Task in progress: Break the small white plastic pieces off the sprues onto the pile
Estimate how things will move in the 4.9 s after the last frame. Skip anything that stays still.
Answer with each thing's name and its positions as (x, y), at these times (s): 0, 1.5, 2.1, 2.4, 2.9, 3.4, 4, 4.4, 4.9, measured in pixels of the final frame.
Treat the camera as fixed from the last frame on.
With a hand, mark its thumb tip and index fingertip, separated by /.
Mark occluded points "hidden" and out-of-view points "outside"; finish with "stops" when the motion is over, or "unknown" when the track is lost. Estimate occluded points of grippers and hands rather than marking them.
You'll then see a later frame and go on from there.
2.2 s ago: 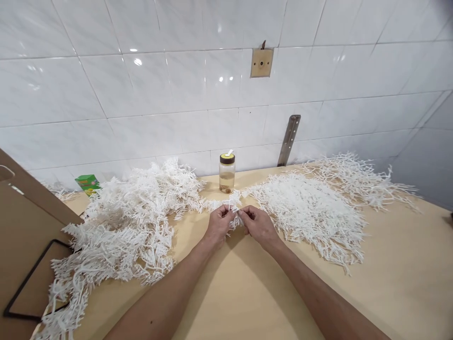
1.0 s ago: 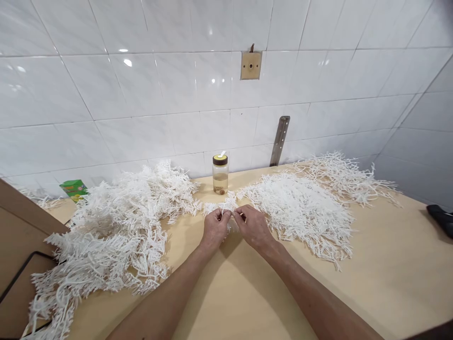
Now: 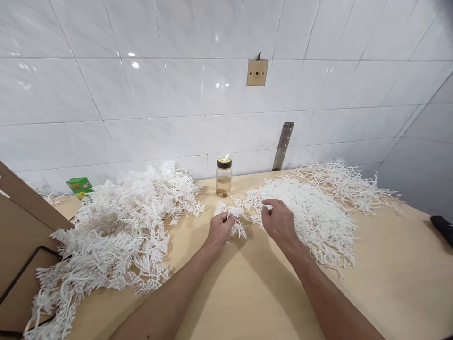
left hand: (238, 216)/(231, 225) (240, 220)/(233, 227) (241, 216)/(236, 224) (241, 220)/(235, 227) (243, 222)/(236, 230) (245, 224)/(237, 231) (236, 211)/(234, 215) (233, 210)/(230, 217) (231, 209)/(229, 216)
right hand: (265, 208)/(261, 205) (247, 216)/(245, 221) (244, 214)/(242, 217) (241, 218)/(238, 220) (244, 220)/(242, 224) (245, 223)/(244, 227) (259, 206)/(260, 209) (240, 213)/(245, 226) (241, 214)/(247, 227)

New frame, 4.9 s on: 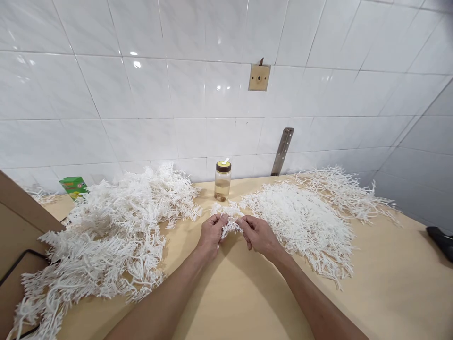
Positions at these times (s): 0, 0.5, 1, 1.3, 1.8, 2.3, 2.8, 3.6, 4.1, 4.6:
left hand: (230, 214)/(227, 221) (231, 214)/(227, 223) (230, 214)/(228, 223) (231, 215)/(229, 224) (234, 216)/(231, 221) (240, 223)/(234, 229) (238, 222)/(233, 229) stops
right hand: (239, 220)/(245, 233) (239, 220)/(244, 233) (242, 217)/(246, 234) (242, 218)/(247, 233) (239, 222)/(239, 224) (242, 219)/(241, 221) (242, 222)/(241, 228) (241, 223)/(240, 226) (242, 219)/(242, 228) (241, 223)/(240, 225)

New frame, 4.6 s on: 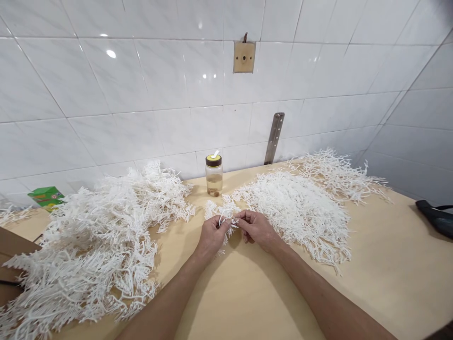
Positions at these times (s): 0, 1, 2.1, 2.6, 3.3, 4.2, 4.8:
right hand: (236, 220)/(235, 221) (240, 213)/(240, 217) (235, 218)/(236, 223) (236, 219)/(235, 223) (249, 209)/(247, 207) (237, 218)/(236, 221) (239, 214)/(237, 215)

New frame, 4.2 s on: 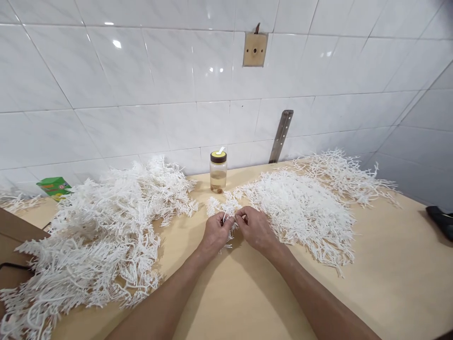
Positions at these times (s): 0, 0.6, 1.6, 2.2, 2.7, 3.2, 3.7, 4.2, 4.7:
left hand: (236, 218)/(230, 226) (233, 215)/(231, 222) (232, 215)/(226, 224) (229, 211)/(225, 222) (230, 211)/(226, 221) (230, 212)/(226, 221) (233, 216)/(228, 224) (232, 217)/(226, 226) (234, 214)/(229, 224)
right hand: (240, 215)/(239, 218) (242, 211)/(239, 212) (236, 217)/(235, 220) (243, 211)/(243, 214) (236, 215)/(234, 220) (234, 217)/(233, 222) (237, 218)/(235, 222) (248, 218)/(246, 220) (252, 207)/(250, 211)

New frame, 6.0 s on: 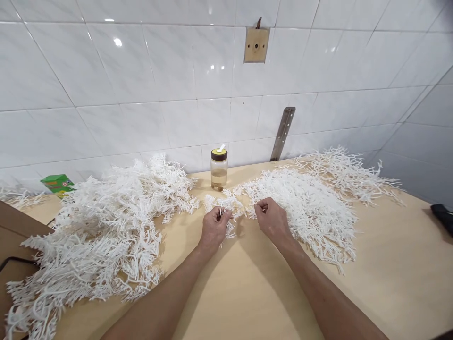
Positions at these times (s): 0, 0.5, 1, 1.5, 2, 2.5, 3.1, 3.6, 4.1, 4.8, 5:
clear jar with brown and yellow lid: (219, 170) (219, 170) (219, 170) (219, 170) (219, 170) (211, 170) (190, 168) stops
left hand: (231, 211)/(229, 218) (232, 213)/(228, 219) (229, 213)/(225, 220) (232, 212)/(230, 213) (232, 215)/(231, 217) (232, 216)/(232, 219) (231, 214)/(231, 221) (230, 210)/(229, 220) (229, 207)/(230, 218) (229, 205)/(234, 209) (230, 205)/(234, 210)
right hand: (256, 207)/(256, 210) (237, 218)/(236, 224) (237, 216)/(237, 218) (258, 208)/(255, 206) (226, 183)/(236, 173) (207, 187)/(211, 176) (193, 184)/(195, 175) (233, 200)/(232, 204) (236, 214)/(237, 219) (236, 221)/(237, 226) (231, 223)/(236, 229)

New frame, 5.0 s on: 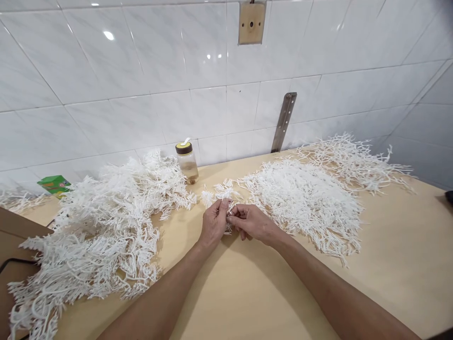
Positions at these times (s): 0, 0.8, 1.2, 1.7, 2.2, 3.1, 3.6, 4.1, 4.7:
left hand: (227, 200)/(232, 205) (237, 212)/(228, 209) (235, 207)/(229, 210) (234, 211)/(232, 217) (234, 209)/(231, 218) (233, 211)/(228, 220) (235, 213)/(231, 221) (232, 209)/(230, 215) (234, 214)/(233, 212)
right hand: (228, 219)/(234, 224) (239, 210)/(239, 214) (240, 207)/(241, 212) (241, 209)/(239, 212) (249, 202)/(251, 206) (239, 212)/(237, 214) (242, 209)/(241, 212) (252, 199)/(251, 201) (240, 213)/(237, 215)

